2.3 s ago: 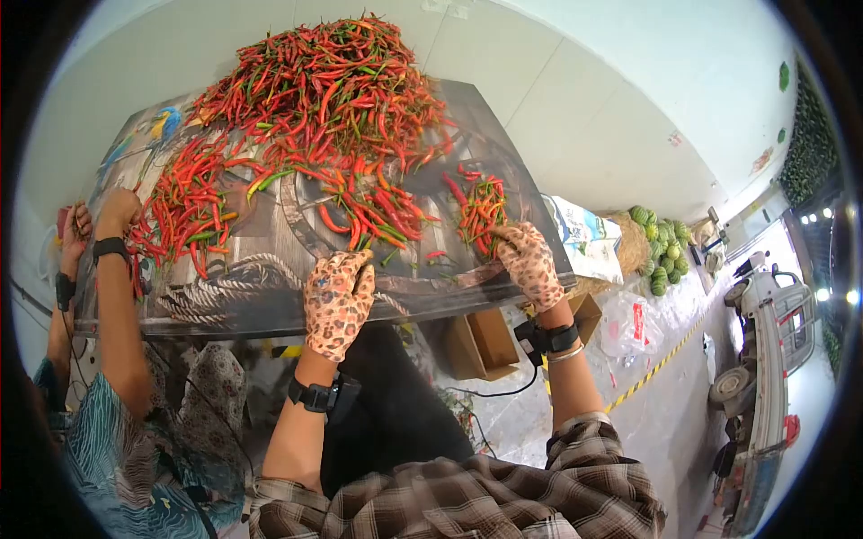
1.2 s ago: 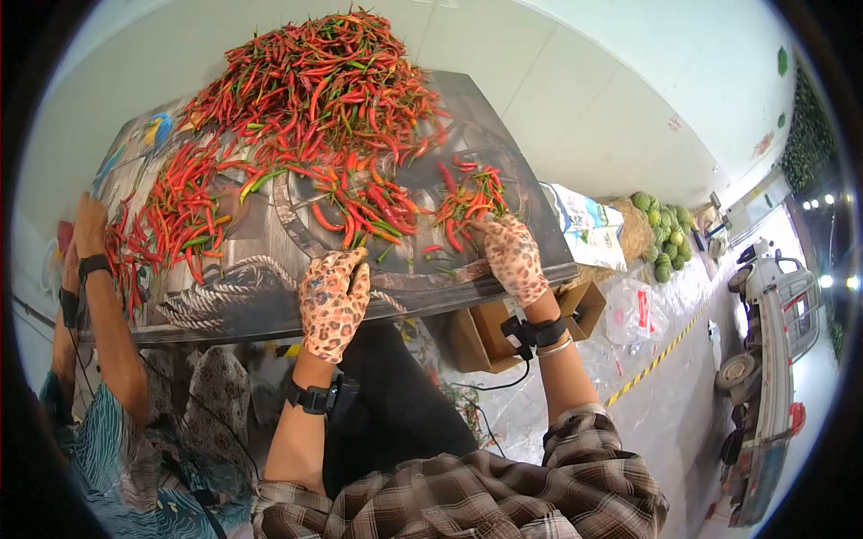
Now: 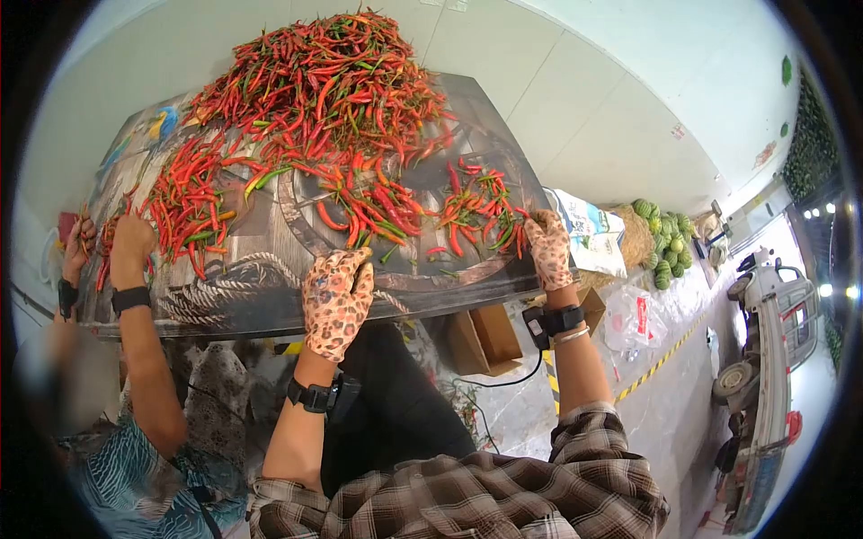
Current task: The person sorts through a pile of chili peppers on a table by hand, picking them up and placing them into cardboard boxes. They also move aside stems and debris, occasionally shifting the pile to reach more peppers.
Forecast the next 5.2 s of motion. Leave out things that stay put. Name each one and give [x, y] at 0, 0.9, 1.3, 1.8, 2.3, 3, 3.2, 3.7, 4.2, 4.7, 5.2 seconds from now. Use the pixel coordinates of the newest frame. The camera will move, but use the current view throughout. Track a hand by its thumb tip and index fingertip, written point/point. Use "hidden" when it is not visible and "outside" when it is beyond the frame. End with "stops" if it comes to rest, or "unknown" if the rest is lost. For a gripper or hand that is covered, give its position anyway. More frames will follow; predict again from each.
left hand: [363, 269]/[364, 252] [366, 270]/[366, 253] [353, 243]/[346, 230] [339, 230]/[326, 208] [292, 220]/[282, 213] [310, 208]/[291, 191] [297, 189]/[287, 182] [326, 175]/[319, 168] [347, 228]/[336, 207] [308, 224]/[297, 205] [334, 232]/[329, 213]

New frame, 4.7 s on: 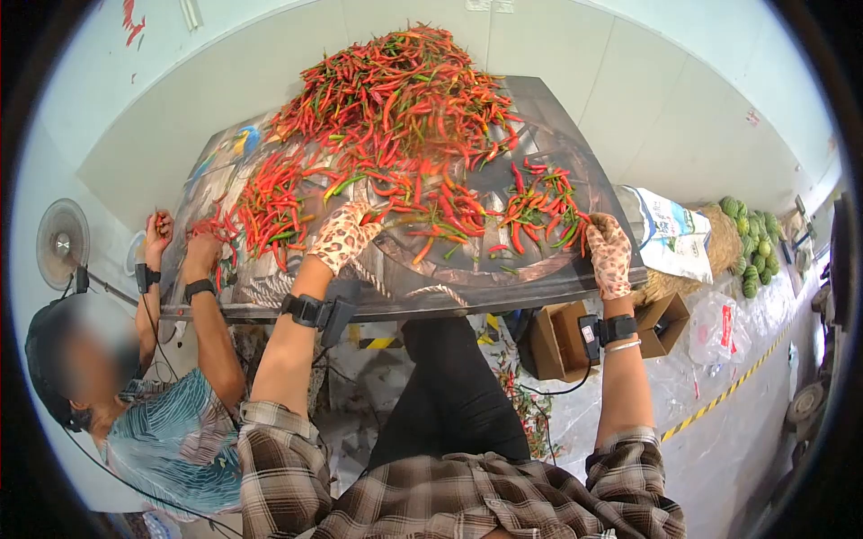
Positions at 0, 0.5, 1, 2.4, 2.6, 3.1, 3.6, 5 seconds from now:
left hand: [377, 225]/[368, 208] [399, 231]/[395, 214] [389, 202]/[375, 183] [422, 178]/[405, 171] [428, 181]/[421, 166] [429, 170]/[414, 163] [374, 167]/[372, 168] [365, 183]/[382, 168]

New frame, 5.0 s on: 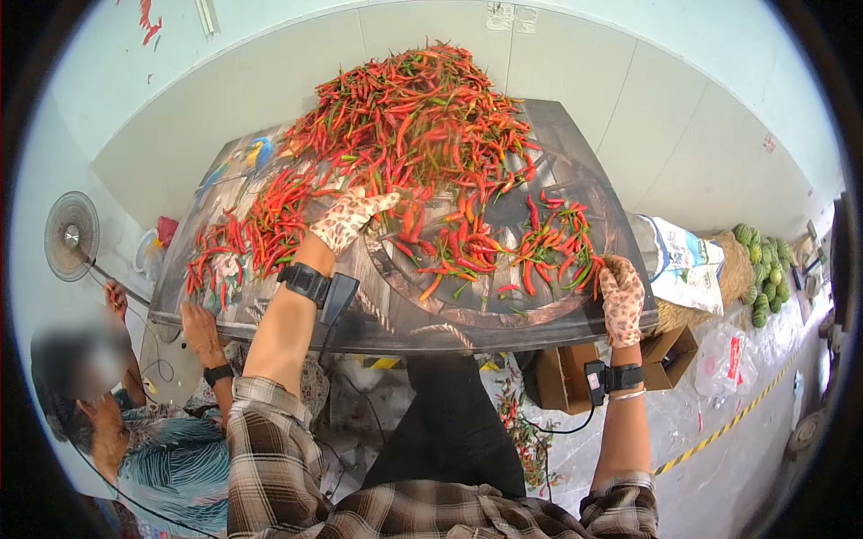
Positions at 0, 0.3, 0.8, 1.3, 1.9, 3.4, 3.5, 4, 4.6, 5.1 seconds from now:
left hand: [375, 212]/[393, 197] [377, 190]/[362, 180] [386, 215]/[381, 205] [379, 192]/[363, 175] [405, 184]/[382, 168] [383, 214]/[398, 197] [379, 211]/[400, 196] [350, 193]/[363, 168] [385, 182]/[374, 175] [386, 189]/[380, 178]

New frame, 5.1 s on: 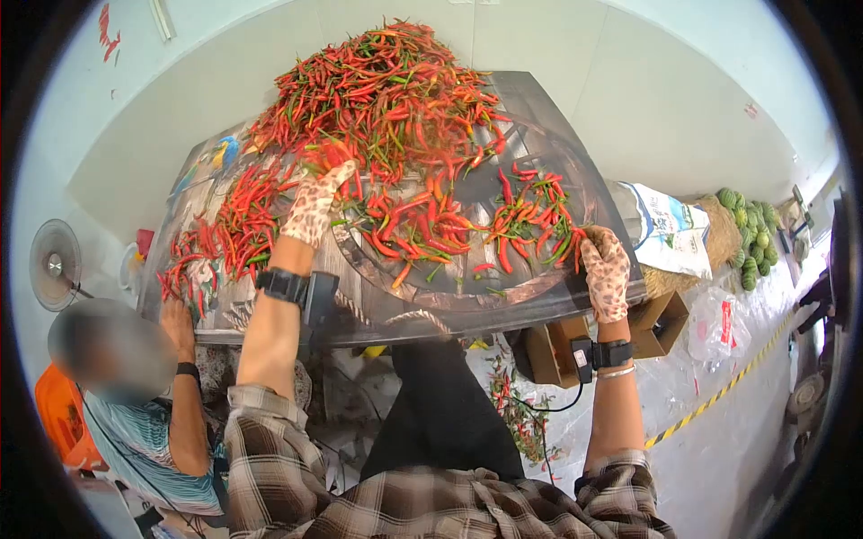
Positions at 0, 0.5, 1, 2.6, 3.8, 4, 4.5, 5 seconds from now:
handful of red chili peppers: [328, 158] [396, 280] [407, 243] [465, 283] [587, 395] [584, 395] [589, 393] [609, 345]
left hand: [347, 176]/[342, 165] [399, 295]/[411, 286] [423, 262]/[418, 257] [378, 305]/[374, 282] [332, 305]/[332, 285] [323, 305]/[321, 283] [337, 305]/[336, 288] [335, 308]/[334, 292]
right hand: [588, 240]/[587, 232] [595, 239]/[591, 230] [465, 251]/[450, 232] [471, 280]/[464, 262] [604, 388]/[595, 376] [601, 388]/[591, 376] [606, 383]/[595, 372] [624, 333]/[612, 328]

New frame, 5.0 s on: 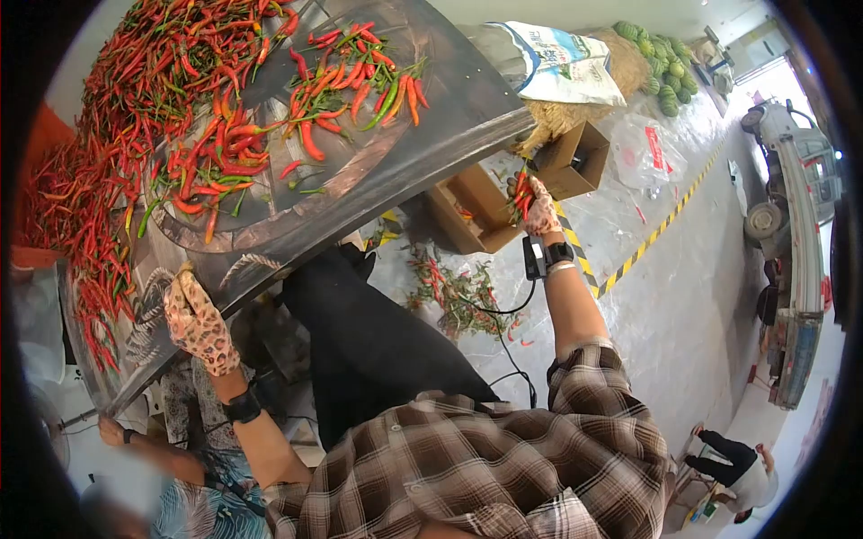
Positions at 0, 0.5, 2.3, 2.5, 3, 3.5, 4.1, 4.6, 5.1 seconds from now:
handful of red chili peppers: [520, 195] [513, 212] [457, 209] hidden hidden hidden hidden hidden hidden
left hand: [193, 292]/[185, 276] [190, 299]/[176, 281] [206, 301]/[193, 284] [198, 289]/[188, 275] [189, 287]/[185, 276] [191, 289]/[184, 277] [174, 223]/[172, 193] [174, 248]/[165, 227] [157, 177]/[146, 165]
right hand: [534, 177]/[518, 175] [529, 193]/[510, 190] [508, 192]/[506, 184] [495, 185]/[496, 197] [379, 118]/[383, 117] [365, 122]/[374, 120] [379, 124]/[367, 118] stops

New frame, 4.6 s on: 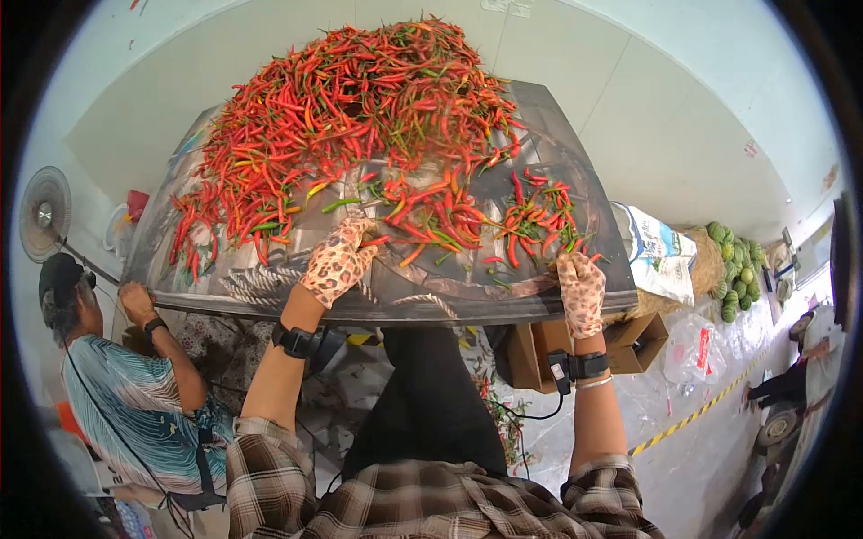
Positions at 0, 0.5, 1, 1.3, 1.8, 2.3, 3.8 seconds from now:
left hand: [372, 248]/[372, 227] [392, 189]/[386, 172] [403, 219]/[391, 200] [377, 203]/[375, 190] [367, 188]/[371, 173] [373, 203]/[381, 192] [373, 186]/[367, 175]

